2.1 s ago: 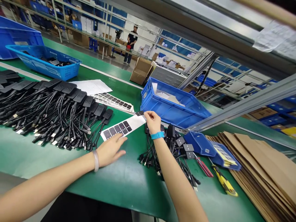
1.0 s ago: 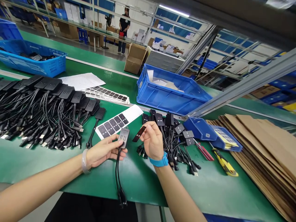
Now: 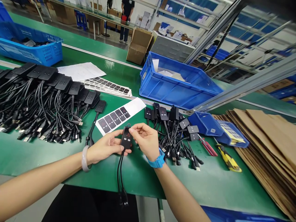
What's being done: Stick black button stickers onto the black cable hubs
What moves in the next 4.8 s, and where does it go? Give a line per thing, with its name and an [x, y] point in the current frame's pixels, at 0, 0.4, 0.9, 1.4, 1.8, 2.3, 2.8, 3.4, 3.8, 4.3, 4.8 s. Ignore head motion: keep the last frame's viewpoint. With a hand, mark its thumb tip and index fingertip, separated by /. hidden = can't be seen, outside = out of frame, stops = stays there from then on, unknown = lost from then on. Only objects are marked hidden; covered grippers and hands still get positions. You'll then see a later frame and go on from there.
black cable hub: [127, 138] [126, 138] [125, 136] [121, 132] [124, 134] [150, 130] hidden hidden hidden hidden hidden
black cable hub: [100, 106] [100, 106] [100, 106] [100, 106] [100, 106] [100, 106] [100, 106] [95, 106] [101, 108] [121, 129] [127, 136]
black button sticker: [127, 138] [127, 138] [125, 136] [122, 131] [124, 133] [150, 129] hidden hidden hidden hidden hidden
black button sticker: [125, 112] [125, 112] [125, 112] [125, 112] [125, 112] [125, 112] [125, 112] [134, 108] [133, 121] [132, 130] [126, 136]
left hand: [128, 147]/[130, 133] [128, 148]/[129, 132] [125, 143]/[127, 133] [124, 137]/[124, 130] [122, 131]/[124, 131] [118, 139]/[122, 140] [116, 137]/[121, 134] [105, 112]/[105, 105] [106, 114]/[103, 101] [126, 138]/[126, 130] [127, 147]/[130, 133]
right hand: [130, 129]/[131, 130] [130, 129]/[132, 131] [125, 132]/[132, 120] [123, 136]/[122, 122] [123, 142]/[122, 129] [156, 134]/[148, 121] [129, 109]/[126, 107] [143, 107]/[142, 109] [143, 118]/[143, 119] [137, 122]/[139, 125] [129, 127]/[132, 128]

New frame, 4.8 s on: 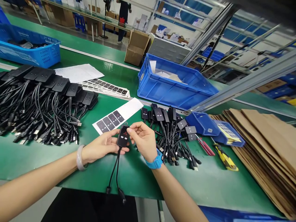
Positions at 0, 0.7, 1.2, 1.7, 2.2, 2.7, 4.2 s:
black cable hub: [123, 137] [123, 138] [119, 131] [118, 133] [149, 127] hidden hidden
black button sticker: [124, 137] [124, 138] [120, 130] [118, 132] [150, 127] hidden hidden
black button sticker: [118, 117] [118, 117] [118, 117] [118, 117] [118, 117] [118, 117] [135, 128]
left hand: [125, 148]/[128, 134] [126, 148]/[128, 133] [121, 132]/[122, 127] [123, 137]/[122, 129] [125, 146]/[128, 144] [113, 140]/[119, 140] [106, 124]/[110, 116]
right hand: [127, 128]/[130, 129] [127, 129]/[130, 130] [118, 137]/[118, 122] [119, 137]/[115, 124] [149, 132]/[149, 119] [128, 111]/[125, 109] [142, 119]/[141, 122]

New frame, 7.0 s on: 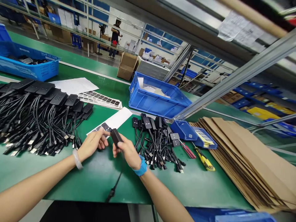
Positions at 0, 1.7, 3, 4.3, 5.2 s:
black cable hub: hidden [77, 109] [118, 145] [114, 141] [155, 120]
black button sticker: [106, 126] [123, 129] [119, 144] [114, 141] hidden
left hand: [105, 129]/[110, 136] [85, 113]/[80, 105] [120, 155]/[120, 142] [114, 142]/[115, 138] [114, 155]/[121, 150]
right hand: [117, 142]/[111, 137] [132, 125]/[132, 128] [121, 136]/[124, 139] [112, 151]/[111, 132] [152, 124]/[153, 115]

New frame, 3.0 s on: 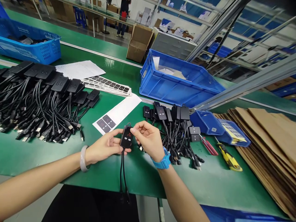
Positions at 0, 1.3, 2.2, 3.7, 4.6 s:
black cable hub: [127, 138] [122, 133] [173, 110] hidden hidden
black button sticker: [127, 138] [122, 133] hidden hidden hidden
black button sticker: [109, 121] [109, 121] [109, 121] [134, 121] [127, 136]
left hand: [128, 149]/[129, 133] [122, 134]/[123, 129] [122, 147]/[129, 142] unknown
right hand: [130, 128]/[134, 131] [119, 144]/[119, 122] [167, 114]/[170, 104] [145, 116]/[142, 118] [132, 126]/[132, 126]

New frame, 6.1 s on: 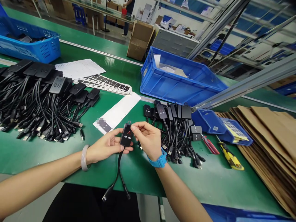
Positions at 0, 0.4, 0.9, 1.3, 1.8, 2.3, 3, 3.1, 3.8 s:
black cable hub: [127, 136] [126, 137] [127, 136] [126, 136] [127, 137] [126, 136] [121, 127] [121, 125] hidden
black button sticker: [127, 136] [127, 137] [127, 136] [127, 136] [127, 137] [126, 136] [121, 127] [121, 125] hidden
left hand: [129, 146]/[130, 134] [129, 146]/[131, 134] [130, 146]/[131, 133] [129, 145]/[131, 134] [130, 145]/[133, 132] [127, 143]/[128, 133] [121, 128]/[123, 123] [119, 126]/[123, 120] [114, 141]/[119, 143]
right hand: [131, 127]/[131, 128] [131, 127]/[131, 129] [132, 126]/[132, 128] [131, 127]/[131, 128] [131, 128]/[132, 128] [125, 131]/[131, 122] [118, 136]/[122, 116] [121, 133]/[127, 114] [119, 116]/[114, 115]

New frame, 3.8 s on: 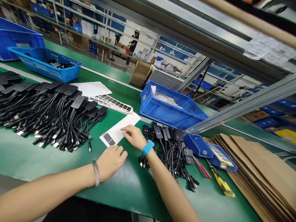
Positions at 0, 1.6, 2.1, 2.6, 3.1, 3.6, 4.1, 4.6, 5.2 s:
black cable hub: [78, 102] [82, 99] [121, 139] [128, 148] [128, 149] [129, 149] [129, 149] [125, 143] [136, 131]
black button sticker: [109, 139] [136, 143] [140, 143] [130, 147] [130, 148] [130, 149] [130, 148] [127, 142] [137, 131]
white sticker backing sheet: [120, 129] [127, 128] stops
left hand: [116, 156]/[120, 158] [86, 107]/[78, 95] [125, 144]/[126, 140] [133, 158]/[133, 144] [133, 158]/[133, 146] [133, 157]/[134, 146] [132, 157]/[133, 145] [128, 145]/[128, 139] [126, 142]/[126, 134]
right hand: [123, 132]/[119, 130] [145, 139]/[144, 140] [147, 136]/[145, 139] [134, 140]/[135, 143] [134, 141]/[135, 143] [133, 142]/[134, 144] [132, 142]/[137, 136] [127, 146]/[125, 135] [137, 140]/[139, 128]

